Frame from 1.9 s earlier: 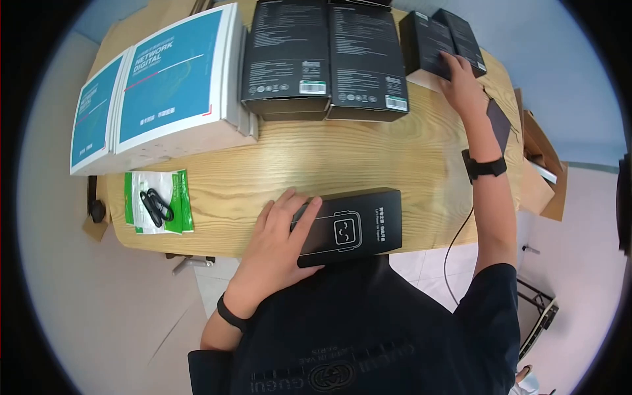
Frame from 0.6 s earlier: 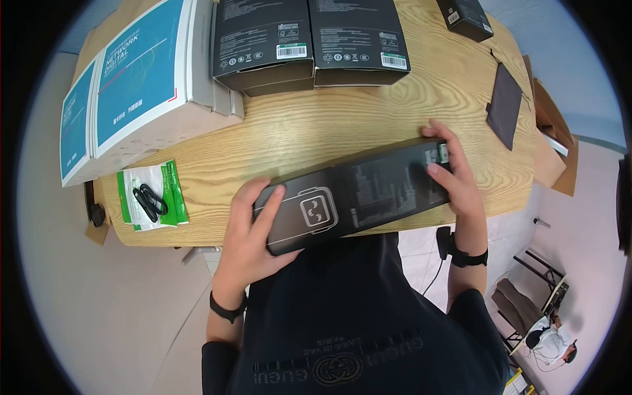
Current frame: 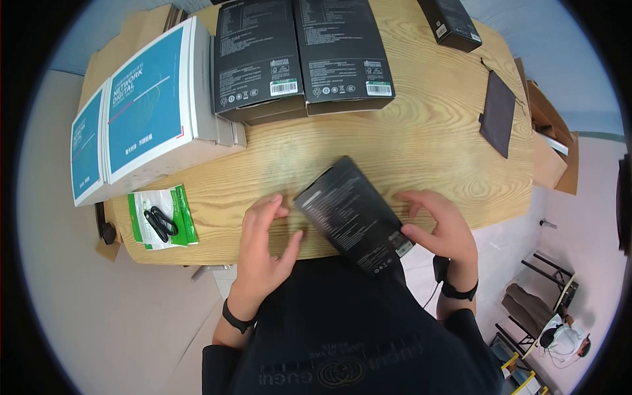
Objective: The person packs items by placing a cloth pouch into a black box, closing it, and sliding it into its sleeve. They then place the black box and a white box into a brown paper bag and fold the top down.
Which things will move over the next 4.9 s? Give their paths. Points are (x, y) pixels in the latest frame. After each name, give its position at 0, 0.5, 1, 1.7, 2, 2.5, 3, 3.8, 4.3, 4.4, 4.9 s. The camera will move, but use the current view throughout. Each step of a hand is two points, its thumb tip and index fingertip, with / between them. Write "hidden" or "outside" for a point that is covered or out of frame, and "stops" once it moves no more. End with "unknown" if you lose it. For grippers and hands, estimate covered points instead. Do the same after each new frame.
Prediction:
black printed box sleeve: (354, 215) (387, 199) (257, 24) (250, 50) stops
black printed box sleeve: (450, 22) (450, 22) (450, 22) (444, 12) (437, 23) (394, 217) (334, 233) (307, 229) (282, 153) stops
black inner box with robot face: hidden hidden hidden hidden hidden hidden hidden (388, 212) (408, 196) (402, 206) (411, 211)
left hand: (304, 243)/(279, 192) (368, 281)/(349, 191) (297, 169)/(282, 86) (325, 270)/(329, 257) (310, 264)/(312, 254) (325, 244)/(331, 201) (285, 267)/(307, 222) (278, 270)/(284, 207) (372, 274)/(395, 203) (403, 262)/(437, 199) (412, 242)/(450, 185)
right hand: (401, 234)/(403, 188) (395, 257)/(416, 189) (306, 77)/(328, 17) (439, 27)/(471, 22) (443, 45)/(473, 39) (431, 242)/(447, 185) (376, 248)/(371, 172) (408, 239)/(409, 171) (440, 231)/(482, 169) (430, 236)/(464, 170) (429, 234)/(462, 162)

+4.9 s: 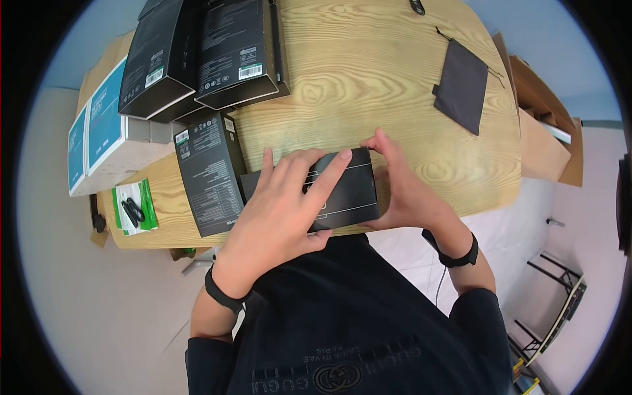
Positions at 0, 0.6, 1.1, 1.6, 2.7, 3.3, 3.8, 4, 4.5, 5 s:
black inner box with robot face: (316, 193) (326, 188) (318, 178) (311, 173) stops
dark gray drawstring pouch: (461, 86) (461, 86) (461, 86) (461, 86) (461, 86) (456, 80) (223, 264) (233, 264) stops
coiled black cable: (417, 6) (417, 6) (417, 6) (417, 6) (455, 21) (564, 131) (229, 289) (244, 290) (251, 313) (241, 297)
left hand: (318, 227)/(345, 156) (329, 223)/(365, 152) (163, 275)/(117, 297) (275, 222)/(285, 197) (270, 219)/(279, 187) (250, 241)/(250, 209) (205, 291)/(213, 281) (212, 281)/(224, 277) (225, 273)/(216, 261) (243, 276)/(251, 253)
right hand: (359, 223)/(373, 131) (363, 215)/(371, 127) (361, 209)/(357, 136) (394, 159)/(387, 111) (448, 28)/(442, 15) (529, 100)/(535, 88) (205, 284)/(202, 264) (231, 286)/(205, 272) (234, 302)/(210, 292) (248, 301)/(220, 285)

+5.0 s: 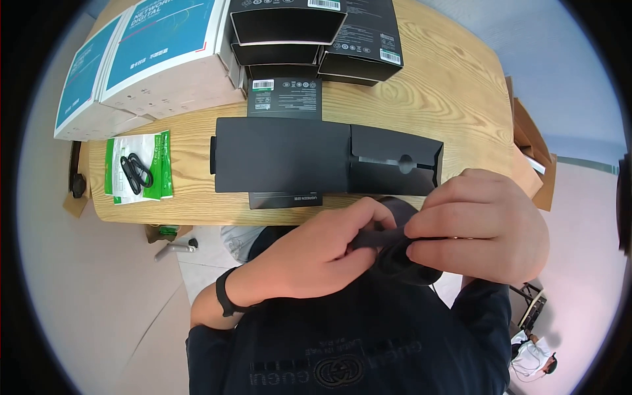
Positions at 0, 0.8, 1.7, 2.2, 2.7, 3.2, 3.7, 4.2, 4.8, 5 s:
black printed box sleeve: (284, 102) (284, 102) (284, 102) (284, 102) (284, 102) (284, 102) (284, 102) (276, 140) (221, 169) (205, 167)
black inner box with robot face: (395, 161) (395, 161) (395, 161) (395, 161) (388, 168) (409, 167) (465, 189) (478, 165) (480, 158) (480, 158)
dark gray drawstring pouch: (387, 235) (402, 239) (421, 254) (454, 234) (479, 110) (472, 105) (472, 105) (472, 105) (485, 100) (525, 102)
left hand: (371, 250)/(386, 224) (380, 236)/(401, 221) (388, 276)/(400, 218) (378, 242)/(400, 201) (248, 169)/(228, 128) (290, 194)/(270, 139) (415, 261)/(463, 226) (297, 213)/(299, 172) (249, 231)/(242, 198) (237, 228)/(228, 194)
right hand: (434, 262)/(418, 249) (433, 270)/(430, 238) (450, 254)/(442, 225) (488, 205)/(477, 191) (494, 122)/(492, 116) (434, 195)/(439, 161) (478, 181)/(487, 163) (495, 140)/(497, 125) (500, 123)/(501, 116) (529, 149)/(530, 141)

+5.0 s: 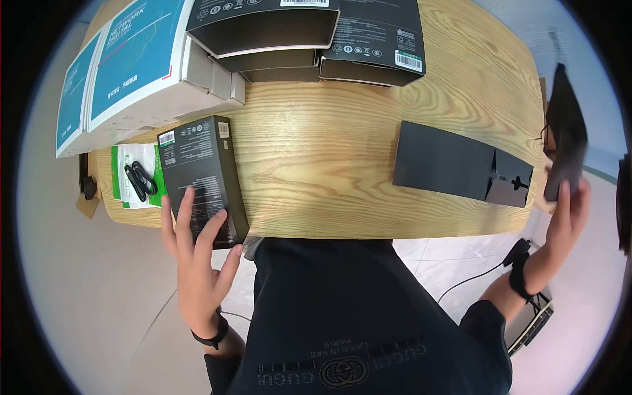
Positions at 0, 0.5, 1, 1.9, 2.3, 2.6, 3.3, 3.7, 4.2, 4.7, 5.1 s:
black printed box sleeve: (202, 183) (209, 202) stops
dark gray drawstring pouch: (566, 130) (325, 216) (333, 189) (324, 177) (321, 177) (316, 179) (313, 195) (320, 191) (327, 194) (325, 193) (323, 190)
left hand: (234, 247)/(223, 218) (325, 248)/(314, 210) (323, 239)/(321, 209) (312, 244)/(315, 213) (316, 240)/(309, 210) (313, 234)/(308, 210) (311, 232)/(307, 207) (296, 206)/(300, 194) (311, 207)/(312, 195) (305, 211)/(308, 199) (323, 239)/(326, 213)
right hand: (560, 181)/(562, 172) (367, 224)/(362, 202) (397, 218)/(396, 171) (337, 244)/(329, 217) (333, 236)/(328, 213) (334, 236)/(327, 212) (328, 241)/(327, 207) (324, 237)/(323, 205) (333, 229)/(340, 204) (346, 207)/(347, 191) (336, 225)/(337, 205)

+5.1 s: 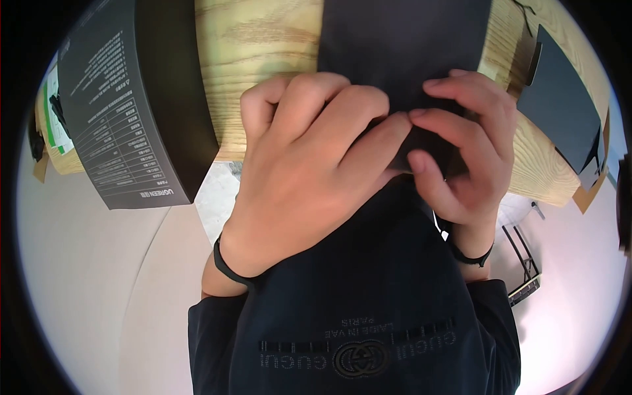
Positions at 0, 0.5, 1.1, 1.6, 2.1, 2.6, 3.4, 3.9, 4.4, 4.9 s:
black inner box with robot face: (583, 140) (583, 140) (583, 140) (583, 140) (583, 140) (583, 140) (585, 145) (541, 81) (537, 88) (565, 92)
dark gray drawstring pouch: (405, 71) (404, 63) (403, 51) (404, 85) (408, 89) (412, 115) (369, 172) (419, 297) (543, 283) (614, 150)
left hand: (373, 171)/(396, 122) (355, 147)/(373, 115) (356, 131)/(369, 79) (372, 154)/(382, 104) (363, 167)/(384, 110) (366, 113)/(390, 71) (338, 169)/(371, 139) (392, 265)/(409, 261) (487, 275)/(550, 258) (575, 150)/(597, 134)
right hand: (410, 151)/(423, 111) (411, 155)/(435, 112) (424, 151)/(436, 118) (445, 147)/(461, 119) (434, 168)/(452, 125) (453, 117)/(468, 97) (576, 166)/(597, 157) (533, 155)/(598, 114) (584, 171)/(595, 124) unknown

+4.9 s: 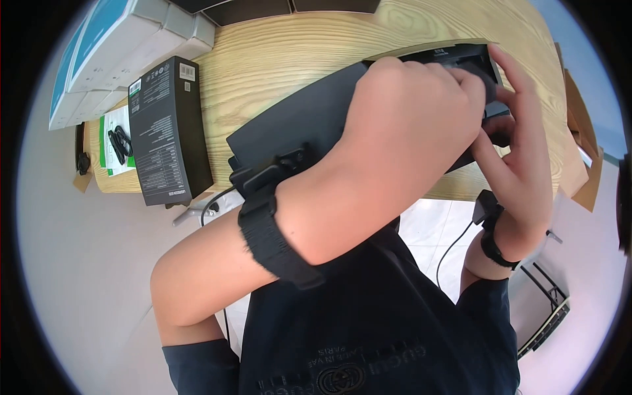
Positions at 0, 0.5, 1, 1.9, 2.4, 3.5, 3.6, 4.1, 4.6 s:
black inner box with robot face: (464, 84) (453, 123) (440, 106) (412, 89) (398, 86) (409, 86) (424, 99) (400, 89) (404, 97)
dark gray drawstring pouch: (472, 81) (477, 98) (441, 87) hidden hidden hidden hidden hidden hidden
left hand: (432, 114)/(435, 85) (431, 86)/(440, 78) (400, 119)/(408, 115) (372, 142)/(399, 90) (258, 178)/(224, 108) (368, 131)/(363, 47) (351, 133)/(361, 46) (369, 147)/(402, 93) (370, 150)/(401, 94)
right hand: (484, 130)/(488, 50) (481, 134)/(481, 96) (468, 123)/(463, 98) (463, 105)/(468, 53) (456, 102)/(461, 59) (464, 119)/(474, 72) (462, 122)/(466, 84) (511, 113)/(504, 69) (479, 102)/(476, 82)

